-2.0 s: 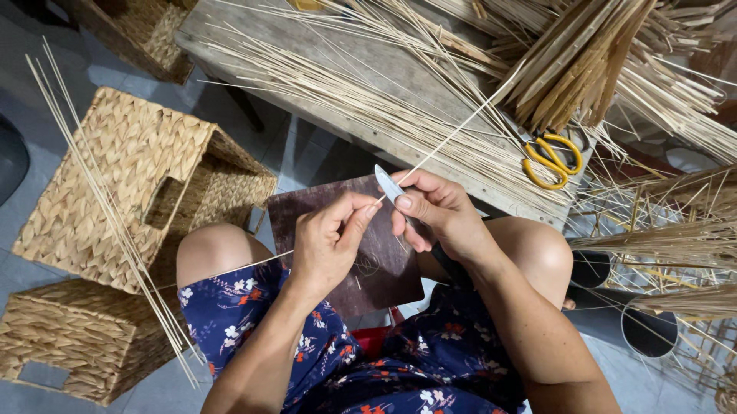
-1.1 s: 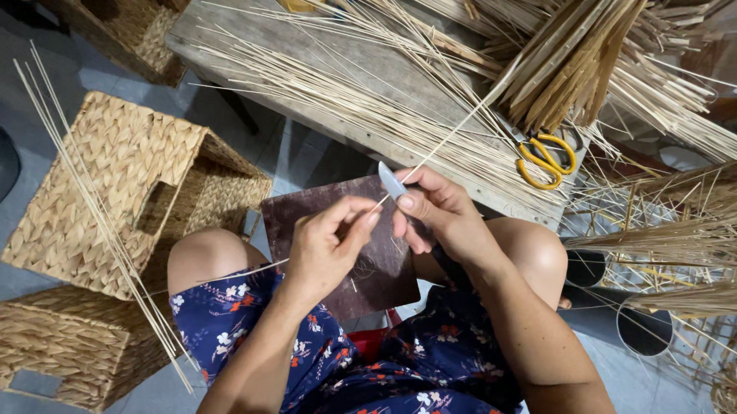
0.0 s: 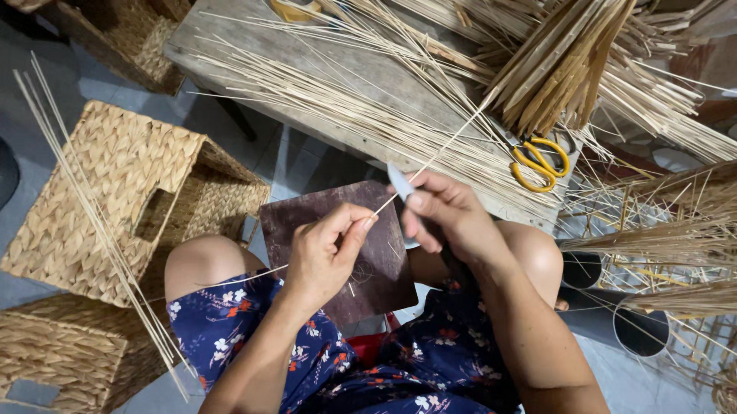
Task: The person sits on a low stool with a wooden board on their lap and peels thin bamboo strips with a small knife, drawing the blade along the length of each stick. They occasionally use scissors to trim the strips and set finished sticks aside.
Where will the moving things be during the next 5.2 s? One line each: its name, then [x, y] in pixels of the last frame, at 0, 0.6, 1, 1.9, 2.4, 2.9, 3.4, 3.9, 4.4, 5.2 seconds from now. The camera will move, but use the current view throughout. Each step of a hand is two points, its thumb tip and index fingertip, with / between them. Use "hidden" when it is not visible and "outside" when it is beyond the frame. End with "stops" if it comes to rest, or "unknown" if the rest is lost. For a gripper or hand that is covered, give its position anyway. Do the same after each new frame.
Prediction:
small knife with black and red handle: [430, 224] [523, 193] [422, 226] [462, 213] [422, 225] [416, 230] [451, 220] [441, 222] [438, 224] [472, 220]
left hand: [369, 221]/[371, 218] [367, 223]/[369, 221] [373, 213]/[374, 204] [365, 221]/[367, 217] [367, 216]/[370, 202] [372, 213]/[372, 206] [362, 217]/[364, 209] stops
right hand: [413, 195]/[399, 190] [522, 141]/[505, 123] [404, 200]/[392, 188] [452, 162]/[435, 154] [403, 200]/[394, 186] [402, 205]/[392, 195] [437, 180]/[428, 167] [428, 179]/[417, 176] [420, 191]/[415, 185] [456, 179]/[443, 158]

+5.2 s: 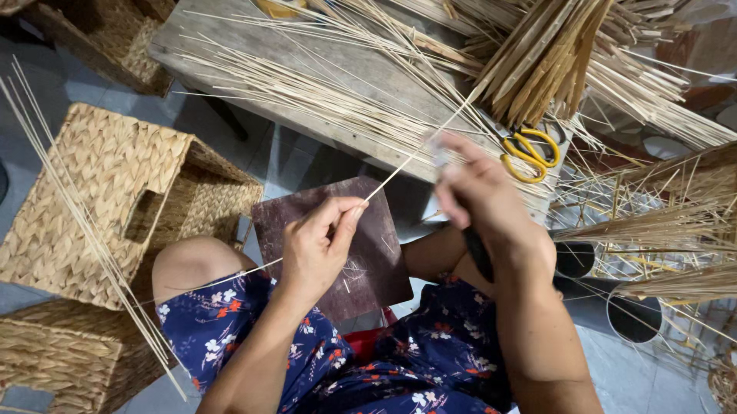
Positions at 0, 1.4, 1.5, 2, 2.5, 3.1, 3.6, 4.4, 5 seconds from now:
small knife with black and red handle: [463, 207] [482, 192] [429, 219] [401, 217] [480, 187] [408, 208] [403, 216] [409, 212] [409, 209]
thin bamboo strip: [366, 200] [369, 194] [374, 193] [366, 189] [379, 190] [381, 174] [407, 143] [393, 168] [396, 154]
left hand: [359, 210]/[359, 202] [350, 212]/[357, 209] [361, 209]/[369, 203] [347, 208]/[352, 205] [325, 226]/[333, 226] [349, 213]/[358, 208] [339, 218]/[345, 222] stops
right hand: [446, 166]/[433, 145] [474, 152]/[463, 129] [414, 191]/[397, 166] [380, 193]/[370, 183] [479, 135]/[464, 128] [387, 181]/[373, 167] [383, 188]/[371, 185] [388, 183]/[382, 166] [389, 179]/[377, 168]

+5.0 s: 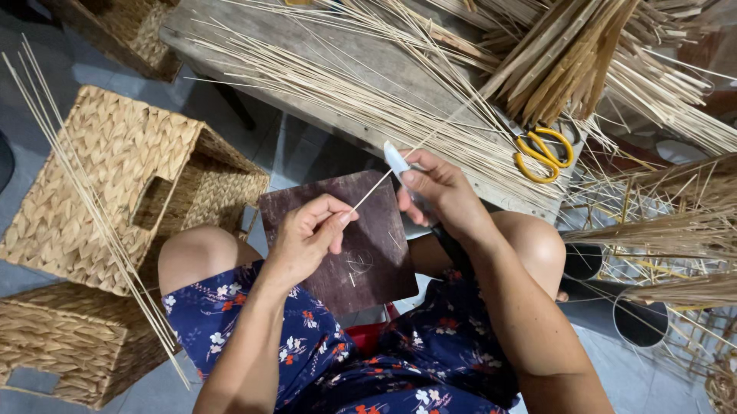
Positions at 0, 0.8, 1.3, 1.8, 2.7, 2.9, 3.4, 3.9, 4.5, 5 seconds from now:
small knife with black and red handle: [425, 206] [447, 213] [515, 179] [440, 208] [648, 229] outside [713, 402] [567, 359] outside [540, 338]
thin bamboo strip: [415, 149] [414, 160] [379, 174] [389, 166] [527, 195] [567, 248] [659, 371] [597, 353] hidden hidden
left hand: [348, 215]/[355, 218] [330, 227]/[340, 227] [308, 221]/[321, 221] [357, 225]/[365, 223] [361, 243]/[363, 241] [349, 246]/[351, 243] [348, 238]/[350, 233] [345, 236]/[347, 230] [341, 236]/[344, 229] [415, 303]/[427, 282]
right hand: [406, 175]/[394, 163] [430, 168]/[419, 158] [532, 120]/[517, 109] [420, 166]/[405, 157] [668, 177]/[660, 193] outside [685, 376]/[681, 375] [561, 343]/[561, 339] [586, 362]/[586, 356] [555, 307]/[515, 289]

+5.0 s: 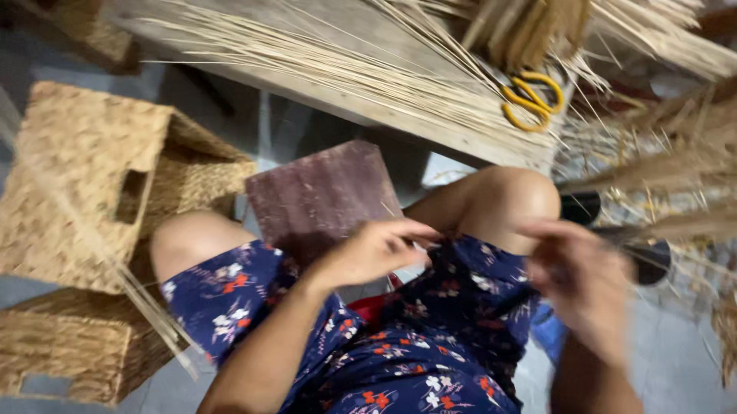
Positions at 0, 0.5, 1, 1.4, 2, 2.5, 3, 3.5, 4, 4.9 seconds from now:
small knife with black and red handle: [564, 276] [372, 184] [391, 137] [406, 99] [427, 45] [436, 43] [459, 23] [607, 7] [538, 54] [404, 147]
thin bamboo strip: hidden hidden hidden hidden hidden outside [426, 5] hidden hidden [344, 125]
left hand: [425, 258]/[435, 235] [390, 205]/[390, 210] [387, 185]/[389, 176] [384, 182]/[385, 173] [379, 176]/[380, 165] [387, 165]/[388, 141] [371, 135]/[355, 119] [377, 68]/[387, 75] [385, 58]/[389, 76] [342, 152]/[351, 142]
right hand: [579, 240]/[532, 229] [344, 151]/[340, 170] [389, 76]/[391, 65] [386, 63]/[386, 63] [405, 34]/[402, 34] [409, 24]/[407, 22] [427, 3]/[428, 5] outside unknown

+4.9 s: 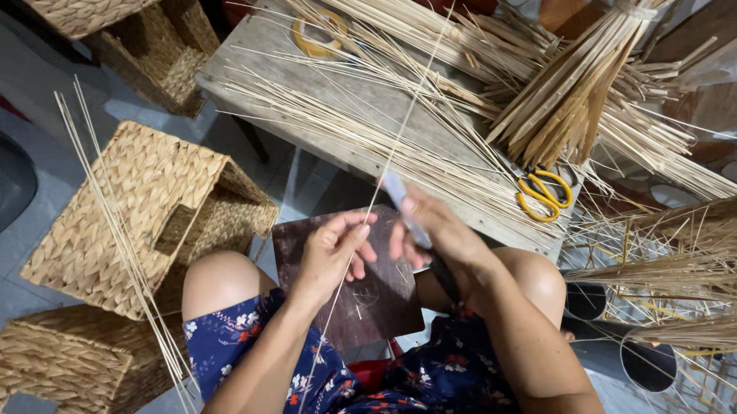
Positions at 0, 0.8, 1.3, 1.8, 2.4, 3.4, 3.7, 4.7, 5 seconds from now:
small knife with black and red handle: [424, 239] [480, 212] [551, 185] [509, 188] [470, 190] stops
thin bamboo strip: [371, 207] [374, 205] [323, 189] [368, 176] [367, 172] [383, 192] [382, 210] [341, 193] [345, 196]
yellow-handled scissors: [531, 187] [531, 187] [531, 187] [531, 187] [530, 188] [558, 194] [560, 191] [536, 195] [535, 197]
left hand: [364, 228]/[373, 220] [334, 236]/[345, 236] [299, 230]/[310, 226] [329, 228]/[337, 225] [325, 228]/[334, 221] [331, 235]/[342, 230] [331, 243]/[345, 239] [333, 225]/[337, 213] [339, 225]/[341, 217]
right hand: [405, 199]/[380, 183] [467, 168]/[455, 142] [560, 140]/[553, 120] [453, 150]/[449, 142] [535, 195]/[545, 178] [536, 208]/[550, 178] [534, 204]/[538, 181] [526, 195]/[540, 171] [487, 192]/[493, 179]

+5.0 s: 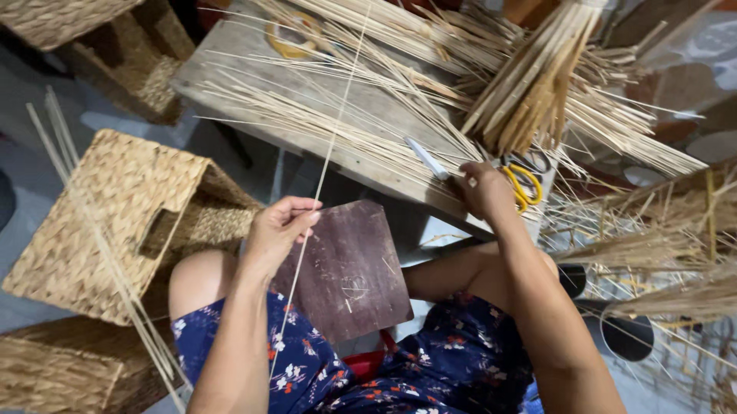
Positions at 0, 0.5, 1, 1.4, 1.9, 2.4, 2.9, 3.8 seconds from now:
small knife with black and red handle: [447, 177] [457, 180] [418, 225] [385, 221] [433, 192] [521, 161] [400, 225] [423, 203]
thin bamboo strip: [320, 186] [327, 188] [353, 196] [368, 212] [375, 218] [360, 217] [384, 207] [382, 215]
left hand: [316, 215]/[318, 207] [321, 218]/[323, 212] [344, 219]/[347, 218] [363, 226]/[365, 226] [362, 236]/[362, 237] [346, 238]/[351, 235] [366, 233]/[372, 236] [358, 240]/[363, 242]
right hand: [461, 177]/[466, 164] [446, 180]/[451, 167] [405, 203]/[394, 198] [381, 226]/[369, 200] [429, 188]/[425, 174] [515, 154]/[511, 138] [394, 228]/[375, 206] [420, 201]/[411, 185]

